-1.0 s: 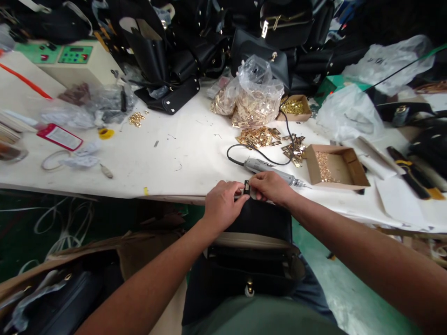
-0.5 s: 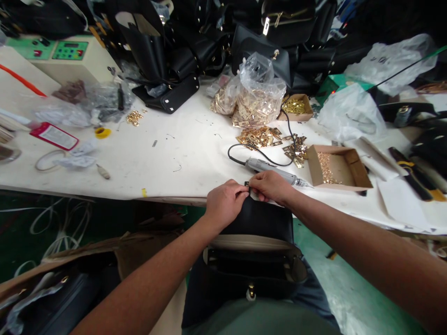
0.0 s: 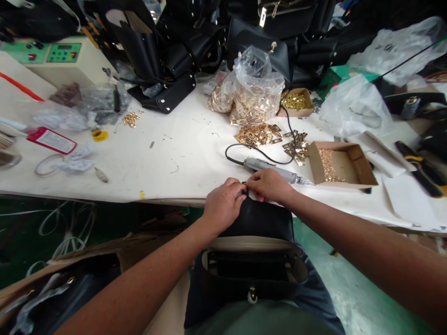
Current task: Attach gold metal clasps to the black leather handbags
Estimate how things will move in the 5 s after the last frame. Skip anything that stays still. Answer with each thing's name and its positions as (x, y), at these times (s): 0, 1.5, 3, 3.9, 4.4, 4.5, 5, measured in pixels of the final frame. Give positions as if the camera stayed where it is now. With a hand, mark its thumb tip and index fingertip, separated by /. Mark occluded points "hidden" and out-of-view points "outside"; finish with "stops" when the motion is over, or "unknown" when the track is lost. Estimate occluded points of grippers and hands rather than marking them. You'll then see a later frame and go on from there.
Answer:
black leather handbag: (254, 248) (253, 246) (246, 241) (244, 234) (244, 234) (244, 234) (246, 238)
right hand: (250, 187)/(250, 192) (250, 191)/(251, 191) (261, 159)/(260, 162) (279, 141)/(278, 141) (280, 136)/(277, 136) (284, 143)/(281, 142) (285, 135)/(285, 137)

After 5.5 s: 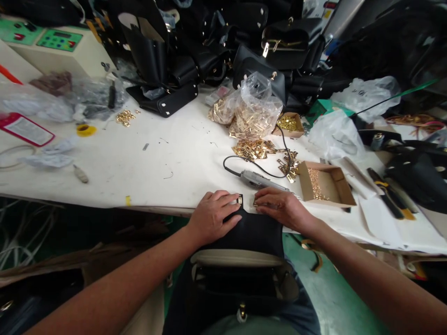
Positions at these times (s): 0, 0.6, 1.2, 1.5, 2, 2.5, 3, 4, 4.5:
gold clasp backing plate: (256, 204) (258, 198) (241, 199) stops
right hand: (257, 207)/(253, 208) (257, 203)/(260, 199) (242, 193)/(243, 197) (242, 193)/(243, 196) stops

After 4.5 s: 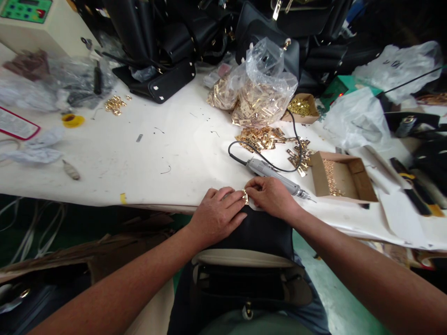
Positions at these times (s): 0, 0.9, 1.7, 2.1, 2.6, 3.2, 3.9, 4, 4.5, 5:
right hand: (248, 190)/(245, 195) (249, 202)/(244, 196) (251, 201)/(244, 198) (253, 202)/(244, 195) (252, 203)/(244, 194) (251, 201)/(244, 198) (250, 201)/(241, 196) (250, 201)/(241, 196) (250, 201)/(243, 200) (258, 198)/(252, 187)

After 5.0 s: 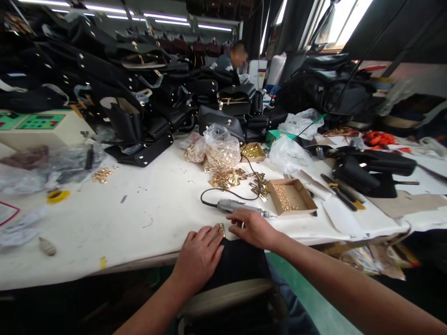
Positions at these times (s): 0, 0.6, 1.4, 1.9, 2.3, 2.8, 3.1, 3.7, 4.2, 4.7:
grey corded electric screwdriver: (242, 208) (237, 193) (265, 177) (261, 176) (246, 188) (239, 194) (240, 193) (239, 194) (240, 195) (243, 187)
right hand: (231, 229)/(225, 221) (240, 201)/(238, 194) (249, 177)/(254, 185) (246, 176)/(250, 183) (229, 186)/(236, 197) (223, 190)/(229, 197) (224, 189)/(230, 198) (222, 192)/(230, 202) (223, 193)/(229, 202) (224, 187)/(230, 199)

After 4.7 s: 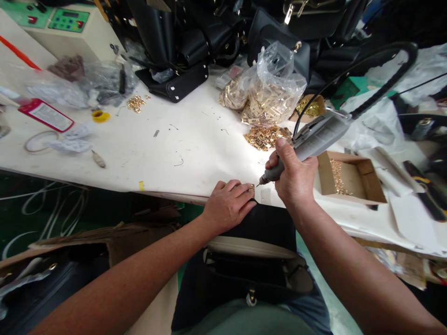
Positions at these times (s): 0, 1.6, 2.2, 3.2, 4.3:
grey corded electric screwdriver: (309, 146) (281, 150) hidden (320, 151) (297, 152)
right hand: (278, 140)/(278, 159) (252, 158)/(256, 169) unknown

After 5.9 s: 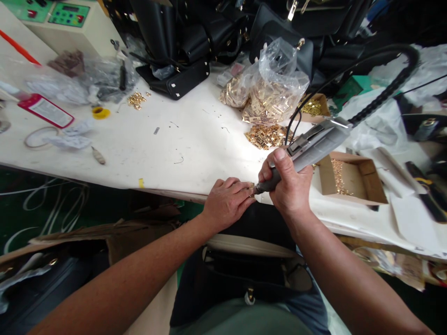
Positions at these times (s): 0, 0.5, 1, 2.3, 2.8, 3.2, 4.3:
black leather handbag: (251, 248) (251, 248) (251, 248) (253, 251) (250, 247) (249, 237) outside
gold clasp frame: hidden hidden hidden hidden hidden (251, 190) (305, 319)
gold clasp backing plate: (251, 189) (252, 191) (250, 191) (251, 191) (250, 192) (251, 189) (306, 315)
grey corded electric screwdriver: (305, 152) (299, 152) (291, 156) (285, 150) (244, 158) (257, 166) (257, 166)
left hand: (254, 200)/(254, 193) (255, 200)/(253, 190) (255, 201)/(253, 189) (253, 201)/(253, 178) (252, 197)/(245, 194) (251, 195)/(247, 197) (284, 300)/(288, 306)
right hand: (275, 150)/(273, 172) (268, 154)/(268, 168) (260, 159)/(262, 168) (258, 154)/(260, 170) (248, 163)/(246, 150) (261, 173)/(259, 165) outside

